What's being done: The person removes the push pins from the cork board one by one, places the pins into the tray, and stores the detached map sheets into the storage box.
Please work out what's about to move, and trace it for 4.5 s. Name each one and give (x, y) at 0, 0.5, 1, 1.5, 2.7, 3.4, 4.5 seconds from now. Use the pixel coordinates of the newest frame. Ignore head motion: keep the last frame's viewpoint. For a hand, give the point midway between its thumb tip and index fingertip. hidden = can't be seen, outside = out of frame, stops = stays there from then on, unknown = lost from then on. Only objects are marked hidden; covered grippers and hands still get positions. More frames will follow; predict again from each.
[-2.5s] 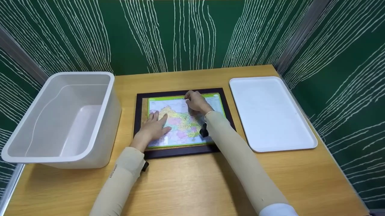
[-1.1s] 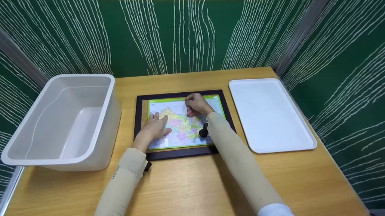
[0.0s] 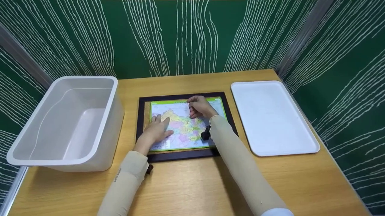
small dark push pin: (188, 103) (188, 103) (187, 103) (187, 102) (187, 102) (190, 102) (216, 102)
right hand: (196, 103) (195, 103) (195, 103) (194, 103) (194, 103) (196, 103) (223, 100)

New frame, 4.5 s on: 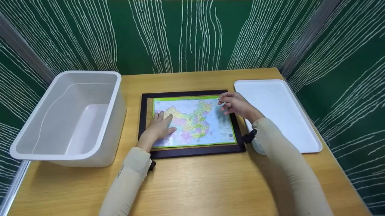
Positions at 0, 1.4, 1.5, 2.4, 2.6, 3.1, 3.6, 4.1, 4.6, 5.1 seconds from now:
small dark push pin: (219, 100) (260, 106) stops
right hand: (226, 98) (267, 103) stops

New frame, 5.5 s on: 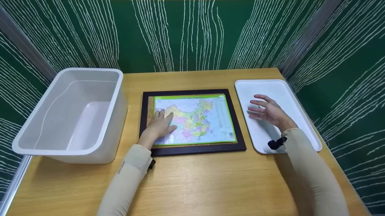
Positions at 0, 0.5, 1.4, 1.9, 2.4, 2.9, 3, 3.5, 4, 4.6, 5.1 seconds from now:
right hand: (261, 97) (248, 93) (232, 93) (230, 94) (230, 92) (235, 90) (235, 92) (237, 105) (236, 109) stops

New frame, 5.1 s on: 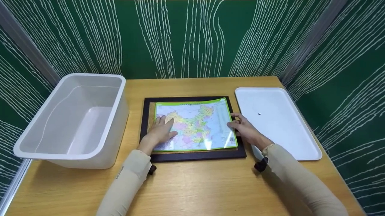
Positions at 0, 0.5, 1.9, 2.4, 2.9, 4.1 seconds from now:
left hand: (183, 124) (182, 123) (174, 120) (175, 122) (176, 122) (172, 122)

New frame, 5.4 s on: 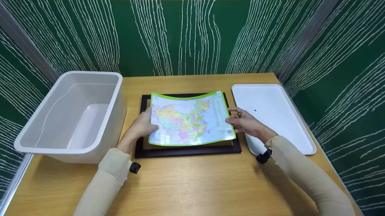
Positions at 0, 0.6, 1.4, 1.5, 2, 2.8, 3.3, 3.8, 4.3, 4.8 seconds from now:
green-bordered map sheet: (190, 121) (186, 115) (163, 110) (156, 107) (129, 104) (106, 105) (103, 106) (105, 106) stops
left hand: (164, 114) (160, 106) (133, 93) (127, 93) (90, 97) (70, 96) (72, 103) (78, 108) (83, 109) (81, 108)
right hand: (233, 113) (232, 110) (215, 109) (211, 107) (189, 102) (165, 100) (160, 100) (158, 99) (153, 98) (151, 98)

